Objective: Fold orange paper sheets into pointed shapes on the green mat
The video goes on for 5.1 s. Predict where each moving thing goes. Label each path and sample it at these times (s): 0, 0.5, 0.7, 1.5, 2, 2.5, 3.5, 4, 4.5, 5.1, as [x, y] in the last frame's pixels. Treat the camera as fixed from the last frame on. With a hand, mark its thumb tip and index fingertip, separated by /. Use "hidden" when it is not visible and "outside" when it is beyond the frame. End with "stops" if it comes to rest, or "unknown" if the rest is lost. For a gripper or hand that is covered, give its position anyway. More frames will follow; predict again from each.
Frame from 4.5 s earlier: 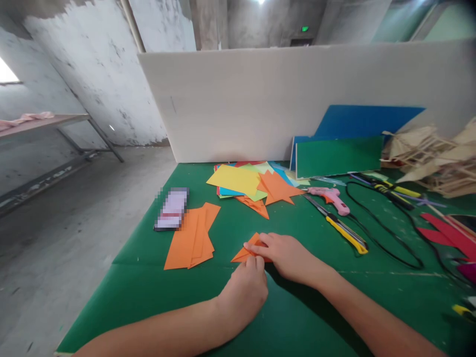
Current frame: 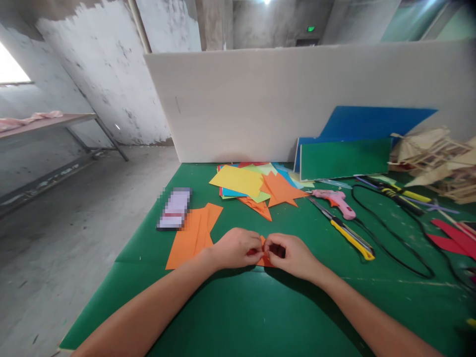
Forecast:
folded orange paper triangle: [264, 254] [264, 254] [263, 254] [268, 256] [261, 252] [270, 242] [272, 214] [270, 214] [267, 212] [267, 211]
left hand: [261, 252]/[255, 257] [260, 253]/[254, 257] [260, 253]/[254, 258] [264, 258]/[261, 258] [255, 233]/[263, 238] [269, 218]/[273, 221] [264, 215]/[270, 215] [262, 224]/[268, 224] [264, 225]/[270, 223] [270, 222]/[268, 212]
right hand: [273, 255]/[269, 257] [271, 256]/[269, 257] [270, 255]/[270, 258] [267, 245]/[268, 252] [276, 282]/[263, 266] [284, 257]/[275, 256] [279, 215]/[277, 214] [280, 210]/[279, 203] [273, 211]/[269, 201] [288, 210]/[277, 203]

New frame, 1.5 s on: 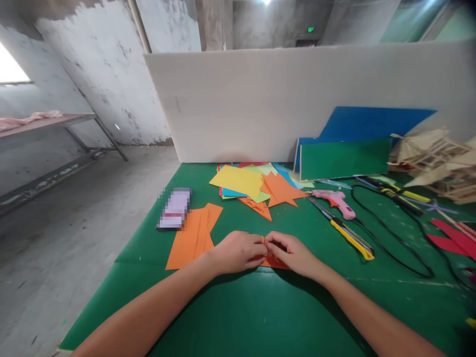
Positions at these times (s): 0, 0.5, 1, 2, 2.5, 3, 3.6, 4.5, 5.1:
folded orange paper triangle: [268, 256] [262, 252] [270, 242] [272, 214] [270, 214] [267, 212] [267, 211] [261, 206] [261, 206]
orange square paper sheet: [282, 189] [282, 189] [282, 189] [282, 189] [282, 189] [281, 189] [279, 190] [263, 253] [266, 257]
left hand: [264, 258]/[261, 258] [255, 233]/[263, 238] [269, 218]/[273, 221] [264, 215]/[270, 215] [262, 224]/[268, 224] [264, 225]/[270, 222] [270, 222]/[268, 212] [256, 233]/[254, 228] [256, 234]/[254, 229]
right hand: [267, 244]/[267, 252] [276, 282]/[263, 266] [283, 257]/[275, 256] [279, 215]/[276, 214] [280, 210]/[278, 203] [272, 211]/[269, 201] [288, 210]/[277, 202] [279, 223]/[277, 230] [349, 209]/[349, 210]

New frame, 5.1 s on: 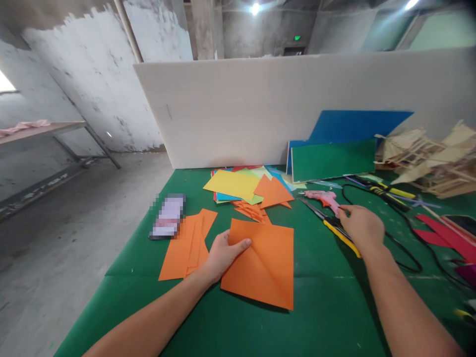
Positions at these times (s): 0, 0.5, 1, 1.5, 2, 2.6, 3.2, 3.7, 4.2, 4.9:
orange square paper sheet: [260, 262] [261, 263] [258, 260] [247, 247] [251, 248] [257, 234] [258, 235] [258, 239] [257, 229] [255, 255]
left hand: [251, 238]/[250, 234] [253, 240]/[250, 235] [249, 237]/[247, 232] [238, 229]/[234, 226] [244, 237]/[236, 225] [235, 229]/[237, 222] [251, 252]/[248, 238] [249, 248]/[251, 244] [253, 251]/[251, 244] [253, 248]/[248, 238]
right hand: [341, 209]/[342, 209] [340, 212]/[339, 216] [329, 204]/[325, 195] [279, 239]/[262, 225] [268, 261]/[252, 247] [273, 243]/[264, 240] [273, 250]/[264, 241] [276, 257]/[265, 252] [277, 232]/[269, 233] [268, 243]/[273, 246]

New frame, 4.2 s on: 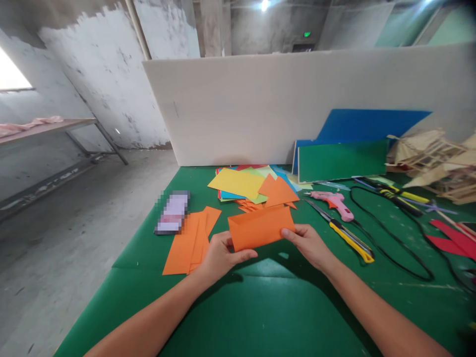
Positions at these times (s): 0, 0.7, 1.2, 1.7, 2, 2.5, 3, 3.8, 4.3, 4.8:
orange square paper sheet: [261, 228] [259, 254] [263, 248] [266, 247] [265, 247] [264, 248] [265, 253] [255, 256] stops
left hand: [256, 251]/[255, 243] [256, 247]/[251, 237] [260, 243]/[256, 244] [258, 242]/[254, 238] [258, 242]/[255, 238] [257, 242]/[252, 226] [256, 249]/[259, 234] [244, 253]/[249, 234] [242, 253]/[244, 231] [249, 266]/[245, 238]
right hand: [281, 232]/[273, 232] [272, 243]/[277, 246] [264, 246]/[257, 240] [266, 243]/[260, 239] [266, 242]/[260, 239] [266, 239]/[263, 241] [273, 232]/[273, 239] [257, 267]/[246, 244] [258, 266]/[246, 245] [257, 267]/[245, 248]

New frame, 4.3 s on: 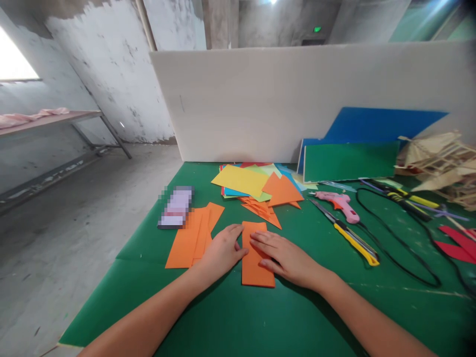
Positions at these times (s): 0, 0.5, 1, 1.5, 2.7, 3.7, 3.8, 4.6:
left hand: [244, 250]/[246, 228] [251, 263]/[247, 235] [253, 276]/[249, 234] [250, 277]/[249, 233] [252, 280]/[252, 233] [255, 285]/[250, 233] stops
right hand: [260, 263]/[248, 242] [259, 265]/[248, 245] [259, 264]/[247, 244] [259, 263]/[247, 244] [261, 263]/[246, 251] [278, 232]/[266, 227] [280, 232]/[266, 226] [292, 274]/[273, 291]

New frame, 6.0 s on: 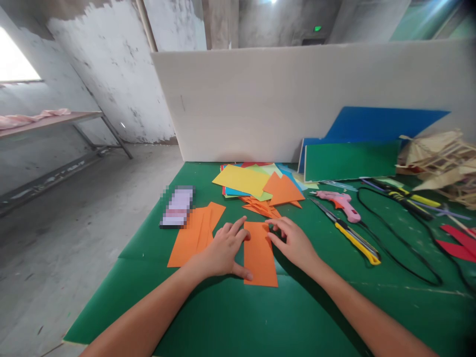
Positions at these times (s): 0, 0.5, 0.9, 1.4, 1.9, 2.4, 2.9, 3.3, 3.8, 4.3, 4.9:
folded orange paper triangle: [266, 209] [266, 209] [266, 209] [266, 209] [266, 209] [267, 209] [274, 212] stops
orange square paper sheet: [260, 254] [259, 253] [260, 265] [255, 254] [261, 261] [269, 268] stops
left hand: [254, 282]/[249, 245] [254, 282]/[251, 248] [255, 243]/[258, 246] [247, 231]/[250, 228] [247, 236]/[252, 233] [264, 232]/[271, 226] [276, 214]/[282, 212] stops
right hand: [270, 233]/[265, 226] [267, 236]/[266, 222] [265, 244]/[262, 232] [266, 252]/[251, 251] [283, 223]/[285, 218] [285, 218]/[280, 218] [284, 218]/[284, 215] [285, 216]/[283, 218] [285, 217]/[282, 219] [286, 219]/[284, 221] [287, 219]/[287, 222]

